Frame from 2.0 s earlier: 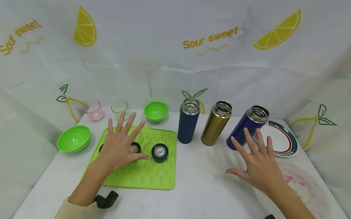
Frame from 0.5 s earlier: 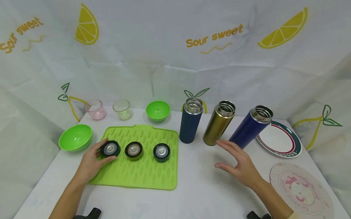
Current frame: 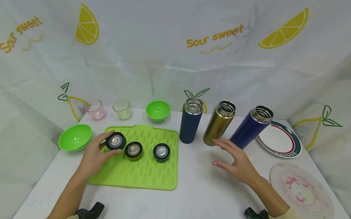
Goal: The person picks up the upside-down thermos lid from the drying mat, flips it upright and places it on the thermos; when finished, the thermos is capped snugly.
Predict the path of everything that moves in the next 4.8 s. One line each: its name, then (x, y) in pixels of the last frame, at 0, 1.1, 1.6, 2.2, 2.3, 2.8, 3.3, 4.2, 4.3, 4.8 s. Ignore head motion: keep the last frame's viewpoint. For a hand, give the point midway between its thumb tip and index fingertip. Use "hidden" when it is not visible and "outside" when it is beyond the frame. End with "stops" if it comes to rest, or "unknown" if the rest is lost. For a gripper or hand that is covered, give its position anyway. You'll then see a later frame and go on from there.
navy thermos lid: (116, 142) (181, 137) (191, 141) (194, 140) (194, 140) (192, 139) stops
left hand: (121, 141) (185, 139) (195, 142) (197, 138) (196, 136) (194, 137) (194, 139) (196, 138) (195, 139) (195, 143)
right hand: (218, 152) (208, 141) (202, 142) (204, 142) (204, 142) (204, 144) (204, 138) (203, 143) stops

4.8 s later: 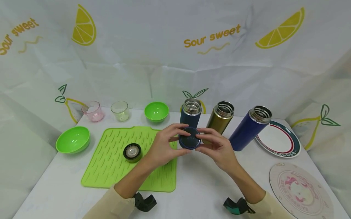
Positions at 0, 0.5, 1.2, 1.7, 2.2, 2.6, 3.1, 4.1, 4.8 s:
navy thermos lid: (189, 138) (174, 125) (163, 122) (163, 107) (172, 108) (170, 109) (168, 112) stops
navy thermos body: (190, 120) (190, 120) (189, 123) (184, 125) (183, 128) stops
left hand: (194, 144) (179, 132) (169, 127) (167, 112) (174, 111) (172, 113) (169, 116) (175, 114) (175, 119)
right hand: (201, 144) (203, 131) (194, 122) (189, 123) (187, 125) (186, 125) stops

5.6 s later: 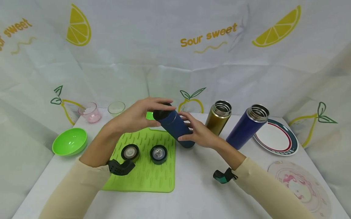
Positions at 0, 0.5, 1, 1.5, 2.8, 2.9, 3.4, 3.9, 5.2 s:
navy thermos lid: (165, 113) (164, 113) (164, 113) (165, 112) (175, 110) (178, 108) (187, 104) stops
navy thermos body: (179, 130) (179, 130) (178, 130) (179, 130) (180, 129) (181, 129) (185, 125) (187, 122) (187, 122)
gold thermos lid: (130, 153) (130, 153) (130, 153) (130, 153) (130, 153) (130, 153) (130, 153) (130, 153) (137, 146)
left hand: (172, 116) (174, 114) (176, 114) (177, 112) (161, 108) (155, 111) (141, 130) (140, 147) (142, 147)
right hand: (181, 125) (181, 125) (181, 126) (181, 125) (186, 124) (187, 123) (191, 121) (192, 122) (197, 128)

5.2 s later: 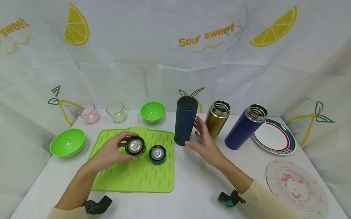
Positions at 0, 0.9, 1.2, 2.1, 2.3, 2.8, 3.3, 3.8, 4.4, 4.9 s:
gold thermos lid: (135, 147) (187, 137) (192, 139) (190, 139) (189, 137) (190, 137) (188, 140) (187, 141) (181, 140) (177, 141)
left hand: (141, 147) (191, 139) (195, 141) (190, 135) (190, 137) (191, 139) (191, 140) (192, 147) (186, 147) (183, 148)
right hand: (196, 128) (207, 139) (205, 140) (201, 142) (203, 138) (201, 137) (198, 142) (199, 146) (225, 123) (221, 122)

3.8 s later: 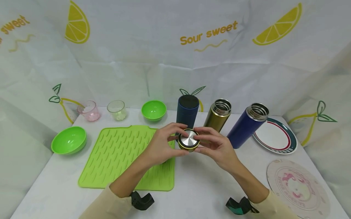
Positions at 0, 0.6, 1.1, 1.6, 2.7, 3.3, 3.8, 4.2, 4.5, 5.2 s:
gold thermos lid: (189, 140) (182, 139) (178, 140) (180, 138) (194, 130) (198, 132) (195, 132) (195, 135) (195, 133) (194, 136)
gold thermos body: (216, 121) (216, 121) (215, 122) (215, 122) (211, 140) (212, 145) stops
left hand: (193, 146) (187, 146) (184, 147) (185, 145) (199, 136) (202, 137) (199, 139) (198, 141) (199, 141) (201, 141)
right hand: (200, 145) (226, 122) (222, 121) (220, 123) (216, 140) (212, 143) stops

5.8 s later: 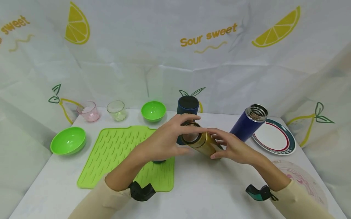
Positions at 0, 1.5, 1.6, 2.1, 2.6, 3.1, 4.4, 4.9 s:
gold thermos lid: (192, 134) (192, 137) (192, 136) (191, 135) (191, 135) (190, 136) (189, 136) (204, 124)
left hand: (204, 141) (205, 141) (205, 140) (203, 137) (203, 138) (202, 142) (202, 143) (174, 132)
right hand: (211, 144) (210, 145) (211, 144) (210, 144) (210, 144) (209, 144) (210, 145) (215, 138)

